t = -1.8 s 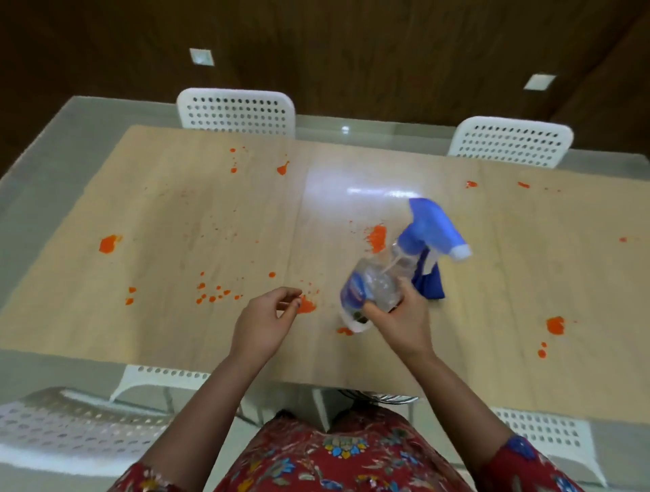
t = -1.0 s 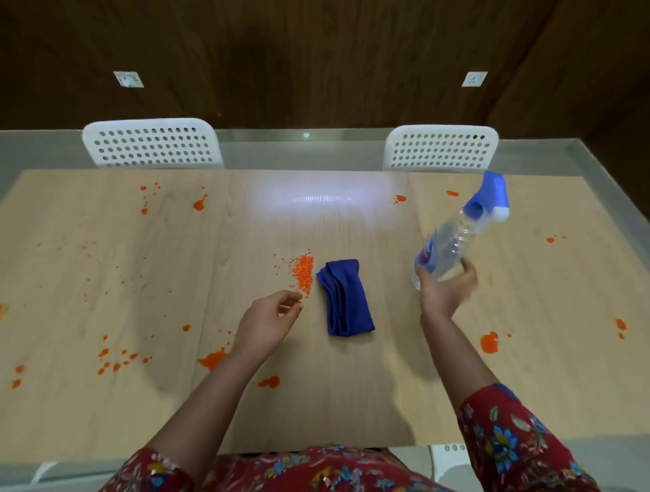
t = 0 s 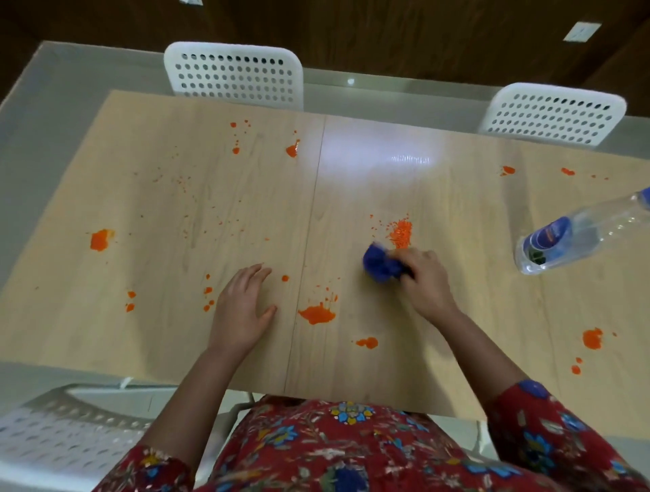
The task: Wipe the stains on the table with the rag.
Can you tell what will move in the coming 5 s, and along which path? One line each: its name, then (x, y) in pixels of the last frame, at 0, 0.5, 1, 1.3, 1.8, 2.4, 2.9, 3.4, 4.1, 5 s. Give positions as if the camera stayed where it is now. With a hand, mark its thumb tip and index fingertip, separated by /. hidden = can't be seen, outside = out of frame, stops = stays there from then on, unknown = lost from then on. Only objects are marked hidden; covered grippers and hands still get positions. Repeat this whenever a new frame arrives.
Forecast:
blue rag: (384, 264) (335, 285) (318, 253) (312, 241) (428, 238) (408, 206) (319, 174) (285, 181) (292, 217) (264, 270)
pile of orange grains: (401, 233) (401, 233) (401, 233) (401, 233) (401, 233) (401, 233) (315, 221) (308, 227) (282, 225) (249, 216)
left hand: (273, 305)/(266, 268) (270, 316)/(249, 270) (261, 296)/(248, 263) (278, 279)/(267, 247) (293, 244)/(263, 193) (294, 245)/(265, 193) (295, 243)/(265, 192) (278, 235)/(258, 193) (206, 239)/(187, 218) (180, 265)/(171, 242)
right hand: (405, 273)/(387, 254) (358, 272)/(332, 271) (340, 246)/(318, 241) (332, 237)/(312, 229) (426, 244)/(443, 235) (410, 210)/(423, 196) (328, 190)/(328, 170) (300, 191)/(291, 176) (293, 224)/(308, 203) (285, 262)/(265, 262)

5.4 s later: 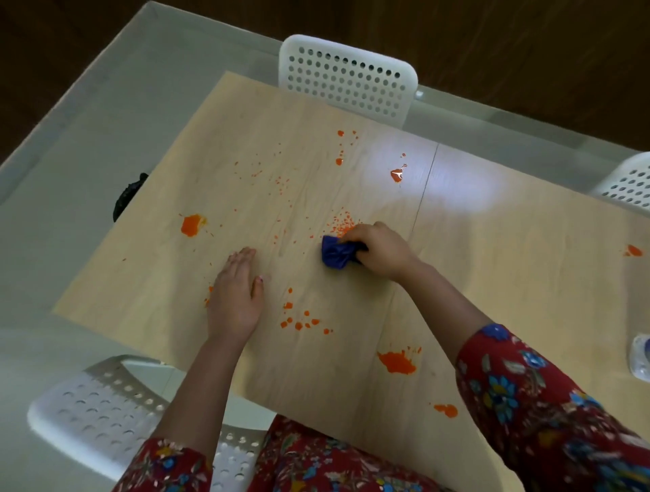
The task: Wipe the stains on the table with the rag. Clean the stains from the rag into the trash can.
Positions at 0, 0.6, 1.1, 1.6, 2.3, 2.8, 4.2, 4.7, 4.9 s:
blue rag: (340, 252) (248, 289) (274, 263) (396, 237) (323, 190) (328, 258) (152, 465) outside outside
pile of orange grains: (343, 226) (347, 235) (347, 235) (347, 235) (316, 232) (314, 233) (290, 209) stops
left hand: (256, 275)/(249, 248) (203, 284)/(194, 259) (228, 281)/(219, 256) (265, 219)/(256, 199) (266, 214)/(257, 199) (263, 217)/(259, 202) (24, 383)/(43, 361) outside outside
right hand: (359, 247)/(339, 238) (264, 278)/(242, 273) (293, 267)/(277, 257) (401, 230)/(413, 214) (333, 199)/(329, 182) (333, 246)/(347, 232) (163, 445)/(142, 450) outside outside

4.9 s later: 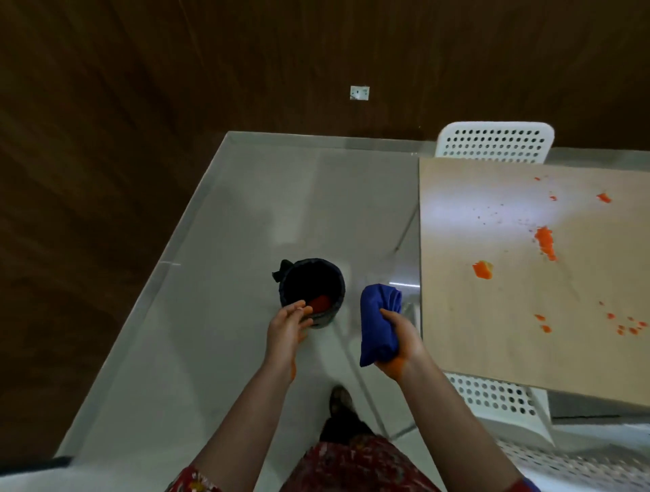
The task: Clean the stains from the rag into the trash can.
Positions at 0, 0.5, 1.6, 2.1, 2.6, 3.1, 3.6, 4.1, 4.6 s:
blue rag: (379, 323) (337, 281) (337, 262) (395, 219) (552, 247) (563, 231) (540, 197) (500, 214) (507, 221)
black lined trash can: (312, 290) (312, 290) (308, 258) (347, 224) (399, 215) (400, 218) (404, 214) (405, 214) (406, 220)
pile of orange grains: (545, 241) (545, 241) (545, 241) (545, 241) (545, 241) (537, 237) (503, 234) (506, 237) (491, 224)
left hand: (301, 309)/(305, 302) (277, 264)/(279, 264) (287, 264)/(283, 266) (319, 230)/(314, 229) (371, 219)/(367, 213) (376, 220)/(373, 217) (381, 218)/(377, 215) (383, 220)/(379, 216) (382, 225)/(381, 222)
right hand: (375, 314)/(370, 314) (334, 271)/(336, 281) (337, 254)/(339, 255) (398, 213)/(399, 206) (562, 241)/(581, 243) (567, 238)/(582, 230) (544, 207)/(547, 198) (513, 217)/(500, 209) (511, 229)/(519, 216)

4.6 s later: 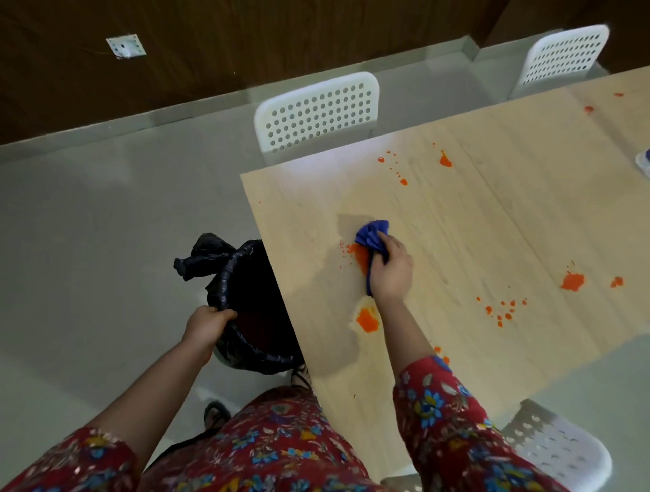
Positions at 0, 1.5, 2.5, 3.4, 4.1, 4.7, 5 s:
blue rag: (373, 244) (308, 310) (385, 218) (293, 278) (305, 287) (352, 307) (279, 310)
black lined trash can: (259, 307) (257, 329) (257, 312) (257, 317) (252, 326) (257, 336) (255, 337)
pile of orange grains: (359, 257) (347, 260) (347, 260) (289, 309) (290, 329) hidden hidden
left hand: (234, 313)/(228, 320) (226, 332)/(218, 338) (227, 318)/(219, 324) (228, 324)/(216, 332) (222, 334)/(209, 344) (225, 344)/(213, 352) (228, 344)/(216, 354)
right hand: (381, 255)/(383, 233) (301, 331)/(313, 309) (391, 236)/(393, 214) (307, 298)/(297, 273) (318, 308)/(308, 283) (355, 322)/(360, 301) (292, 333)/(287, 308)

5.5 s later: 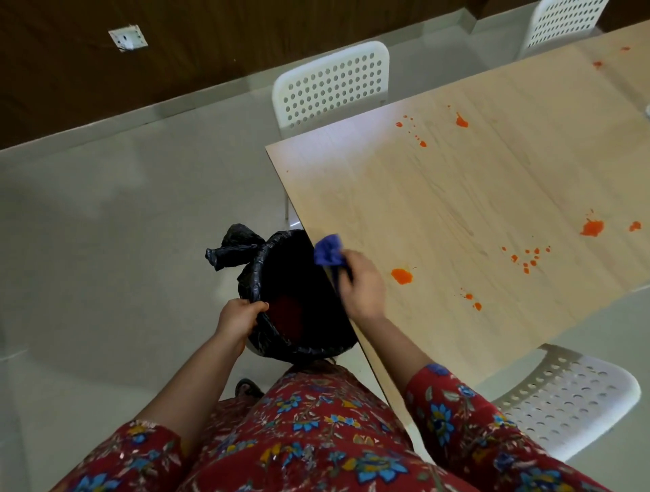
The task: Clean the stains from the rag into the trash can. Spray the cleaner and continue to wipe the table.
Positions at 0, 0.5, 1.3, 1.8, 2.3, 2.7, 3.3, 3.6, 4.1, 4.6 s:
blue rag: (330, 255) (277, 296) (244, 328) (234, 321) (219, 329) (206, 405) outside outside outside outside
black lined trash can: (295, 297) (267, 312) (236, 333) (212, 337) (212, 337) (212, 337) (212, 337) (212, 337) (212, 337) hidden
left hand: (266, 305)/(259, 314) (225, 337)/(218, 345) (214, 363)/(213, 361) (229, 327)/(224, 314) (185, 329)/(195, 337) (174, 391)/(210, 377) outside outside outside outside
right hand: (342, 274)/(338, 254) (278, 288)/(273, 282) (247, 322)/(248, 316) (239, 324)/(241, 320) (223, 323)/(221, 316) (212, 378)/(196, 382) outside outside outside outside

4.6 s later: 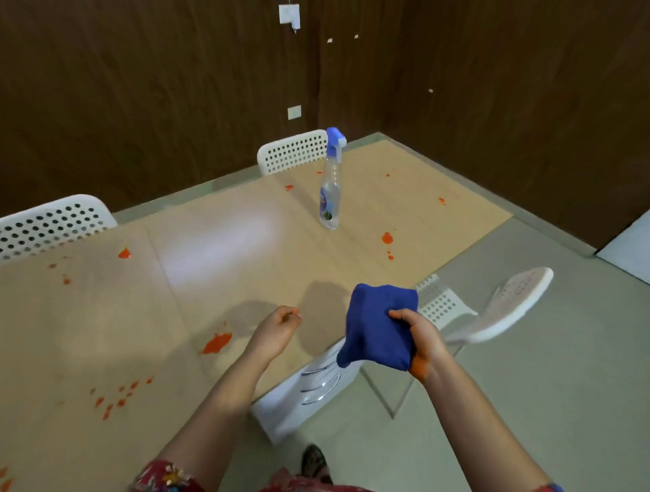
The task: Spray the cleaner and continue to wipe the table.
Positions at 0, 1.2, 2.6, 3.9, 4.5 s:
clear spray bottle with blue nozzle: (331, 185) (331, 175) (383, 181) (448, 176) (450, 194)
blue rag: (379, 327) (311, 245) stops
left hand: (298, 316)/(299, 311) (300, 218)/(291, 215) (360, 230)/(329, 206) (377, 241)/(349, 210) (377, 246)/(349, 213)
right hand: (388, 316)/(382, 318) (329, 165)/(322, 136) (341, 142)/(351, 160) (425, 129)/(428, 144) (416, 147)/(417, 161)

